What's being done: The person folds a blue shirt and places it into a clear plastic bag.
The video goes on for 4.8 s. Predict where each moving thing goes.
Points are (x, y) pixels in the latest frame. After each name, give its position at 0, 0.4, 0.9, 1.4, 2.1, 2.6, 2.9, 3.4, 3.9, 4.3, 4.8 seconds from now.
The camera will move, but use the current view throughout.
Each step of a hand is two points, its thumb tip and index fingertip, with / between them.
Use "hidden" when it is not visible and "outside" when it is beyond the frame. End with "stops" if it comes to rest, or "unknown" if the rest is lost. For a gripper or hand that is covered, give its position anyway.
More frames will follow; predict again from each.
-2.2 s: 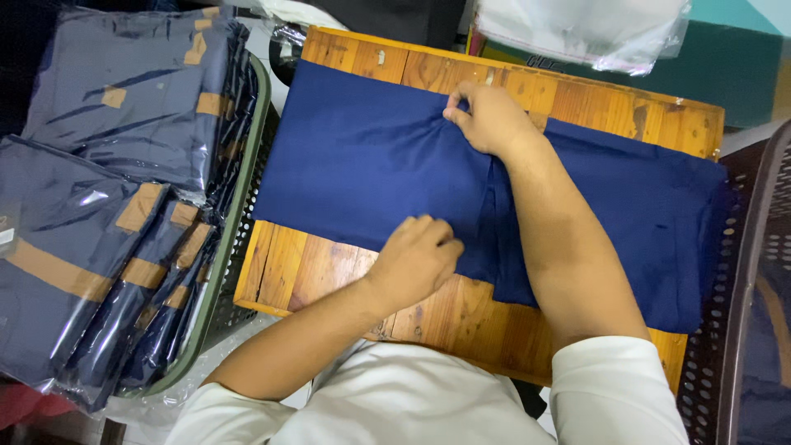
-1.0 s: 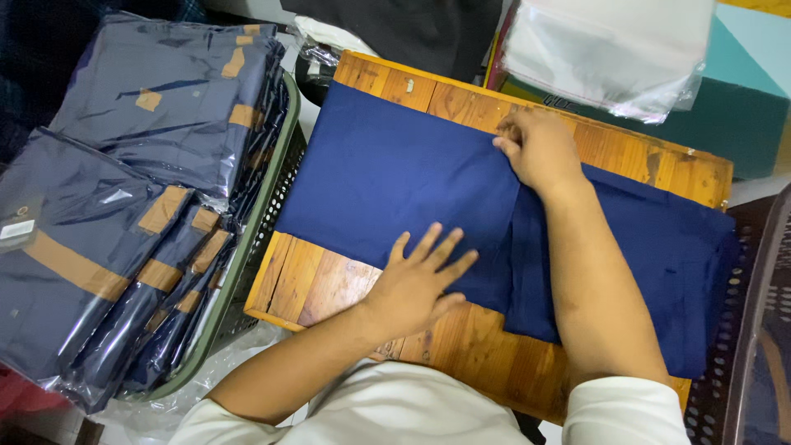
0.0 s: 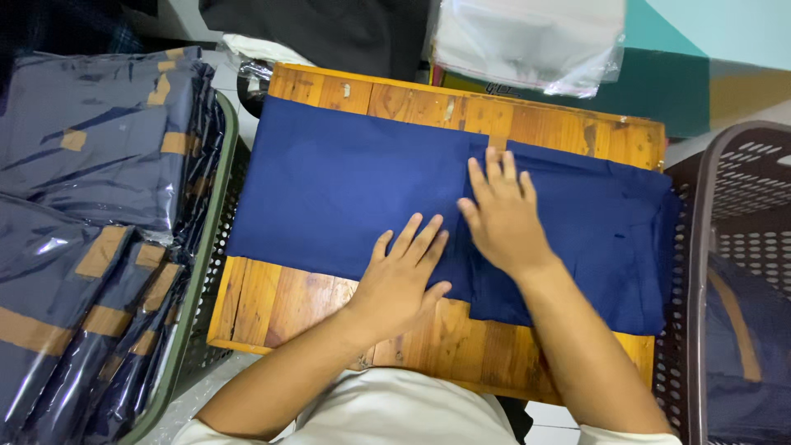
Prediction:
blue shirt with brown trim: (455, 213) (458, 220) (453, 219) (448, 220) (440, 222) (451, 229) (455, 227) (465, 220) stops
left hand: (448, 285)/(445, 235) (374, 235)/(379, 215) (301, 269)/(299, 252) (266, 255)/(262, 242) (257, 262)/(252, 229) (266, 264)/(269, 225) (280, 266)/(291, 234) (275, 221)/(268, 197) (289, 243)/(288, 196) (285, 212)/(287, 188) (294, 239)/(290, 194)
right hand: (462, 204)/(470, 161) (448, 203)/(481, 164) (453, 199)/(482, 180) (429, 200)/(449, 173) (421, 192)/(418, 163) (450, 193)/(452, 147) (473, 202)/(478, 156) (481, 201)/(489, 164) (498, 209)/(524, 156) (415, 215)/(436, 174) (322, 215)/(339, 171)

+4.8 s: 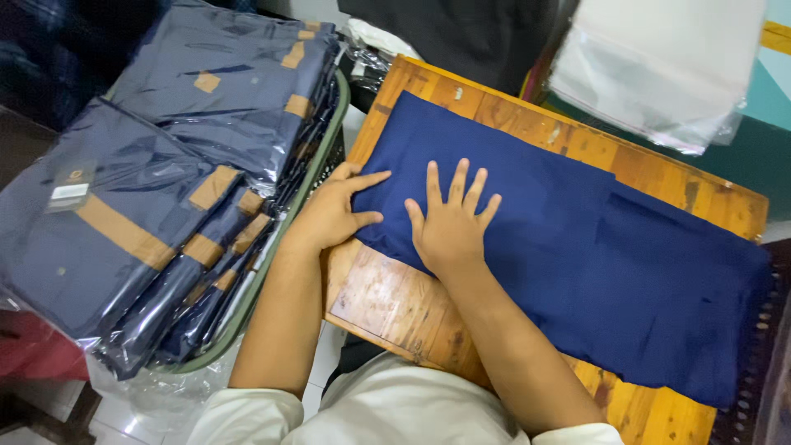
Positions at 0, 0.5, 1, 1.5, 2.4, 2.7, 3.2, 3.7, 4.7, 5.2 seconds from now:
blue shirt with brown trim: (550, 245) (556, 251) (555, 244) (549, 244) (632, 259) (609, 259) (557, 301) (553, 311) (567, 273) (557, 273)
left hand: (381, 219)/(389, 176) (381, 202)/(384, 167) (387, 207)/(410, 151) (439, 245)/(452, 163) (638, 271)/(627, 197) (571, 182)/(552, 164) (491, 338)/(480, 296) (516, 247)/(519, 233) (553, 168)/(547, 161) (523, 195)/(501, 190)
right hand: (410, 203)/(436, 166) (399, 252)/(445, 197) (482, 219)/(522, 190) (390, 325)/(448, 209) (602, 280)/(615, 243) (640, 315)/(647, 295) (616, 310)/(603, 276) (651, 353)/(628, 303) (671, 258)/(667, 262) (655, 267)/(686, 262)

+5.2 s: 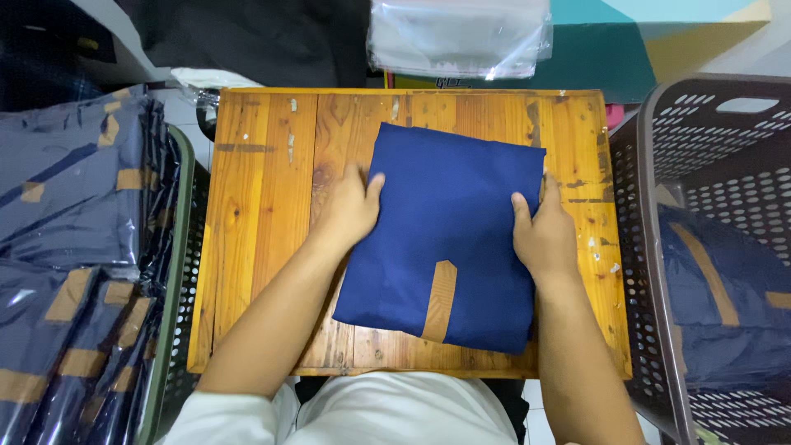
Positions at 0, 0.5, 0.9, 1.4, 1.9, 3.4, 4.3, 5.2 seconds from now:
blue shirt with brown trim: (442, 235) (441, 246) (443, 242) (447, 240) (446, 243) (444, 244) (439, 221) (373, 231)
black hang tag: hidden hidden hidden hidden hidden hidden (519, 185) (424, 115)
left hand: (381, 177)/(366, 179) (370, 218)/(365, 220) (371, 210)/(364, 213) (362, 269)/(351, 237) (357, 283)/(357, 261) (464, 316)/(463, 278) (403, 229)/(396, 216) (318, 314)/(317, 289)
right hand: (519, 195)/(547, 178) (516, 212)/(531, 182) (524, 216)/(538, 187) (494, 297)/(536, 257) (507, 318)/(523, 294) (506, 273)/(542, 261) (534, 218)/(515, 218) (435, 223)/(438, 185)

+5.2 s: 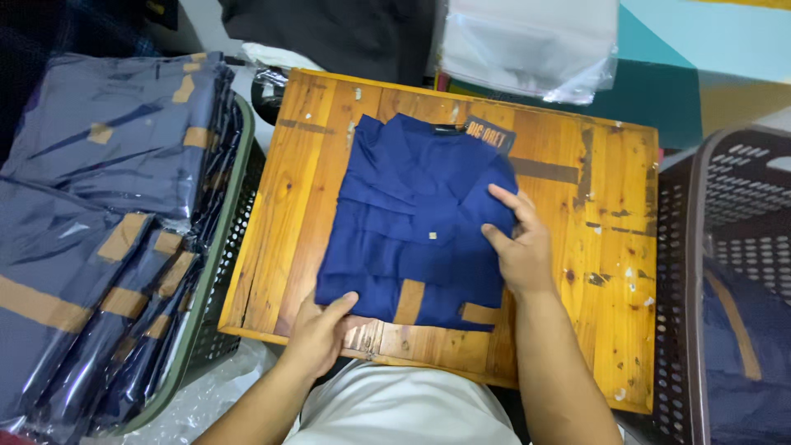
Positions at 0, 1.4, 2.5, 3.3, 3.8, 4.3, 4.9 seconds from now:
blue shirt with brown trim: (420, 222) (436, 216) (434, 212) (439, 211) (439, 222) (437, 220) (433, 220)
black hang tag: (489, 135) (489, 135) (489, 135) (489, 135) (489, 135) (489, 135) (477, 120)
left hand: (355, 294)/(354, 271) (361, 183)/(367, 166) (389, 199)/(397, 168) (421, 223)/(422, 184) (379, 125)/(367, 127) (367, 118)/(363, 124) (457, 194)/(456, 155)
right hand: (483, 225)/(492, 189) (489, 204)/(499, 195) (481, 219)/(478, 212) (419, 261)/(425, 221) (510, 164)/(526, 149) (513, 145)/(517, 142) (475, 127)/(506, 120)

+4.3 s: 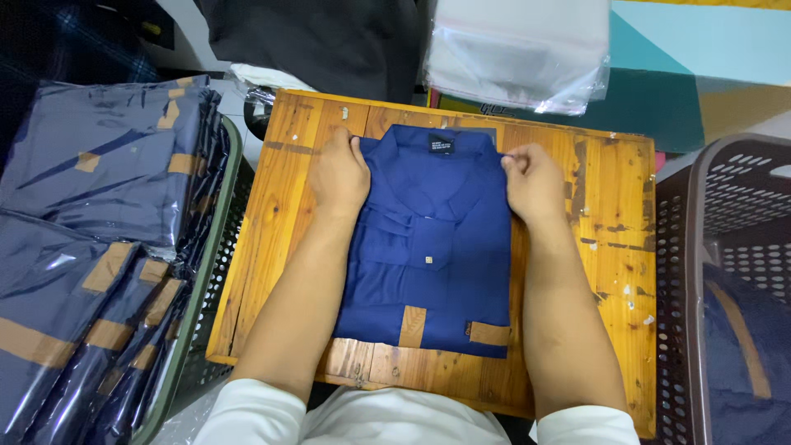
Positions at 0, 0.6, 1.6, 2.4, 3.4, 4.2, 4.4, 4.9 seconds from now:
clear plastic bag: hidden hidden hidden hidden (515, 36) (513, 20) (509, 17) (499, 47)
black hang tag: (475, 132) (466, 139) (433, 209) (432, 219) (435, 218) stops
left hand: (354, 140)/(350, 145) (446, 216)/(444, 175) (410, 206)/(418, 197) (430, 227)/(442, 212) (431, 221)/(443, 212) stops
right hand: (504, 161)/(509, 157) (465, 143)/(497, 135) (428, 234)/(427, 236) (472, 165)/(478, 162) (452, 92)/(458, 90) (473, 81)/(472, 79) (465, 81)/(466, 79) (457, 117)/(459, 109)

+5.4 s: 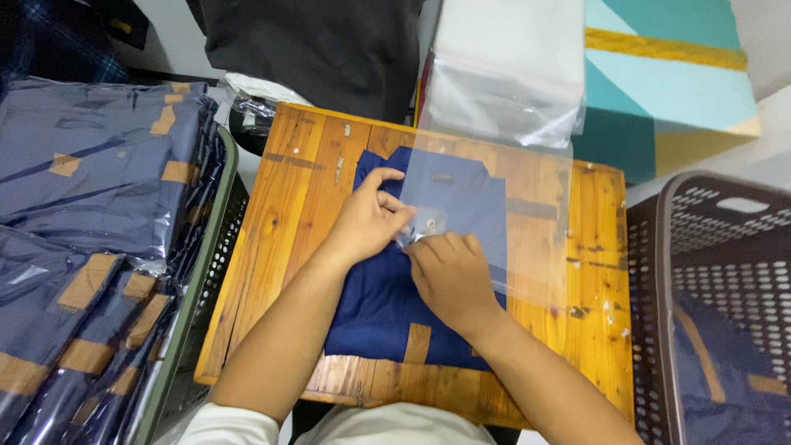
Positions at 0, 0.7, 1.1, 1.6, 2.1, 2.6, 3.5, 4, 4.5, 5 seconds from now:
clear plastic bag: (492, 192) (449, 206) (445, 217) (489, 231) (433, 191) (422, 187) (432, 177) (432, 161) (441, 142) (444, 137)
left hand: (412, 215)/(404, 181) (360, 210)/(360, 184) (347, 229)/(352, 236) (390, 259)/(416, 215) (365, 195)/(330, 142) (342, 204)/(340, 164) (360, 203)/(366, 177) (367, 176)/(373, 169) (367, 151)/(371, 144) (363, 144)/(369, 137)
right hand: (414, 256)/(412, 251) (523, 275)/(525, 256) (519, 256)/(522, 247) (532, 286)/(522, 247) (513, 232)/(517, 219) (514, 197)/(534, 175) (522, 209)/(534, 191) (511, 186)/(514, 185) (508, 156)/(515, 154) (489, 149)/(526, 133)

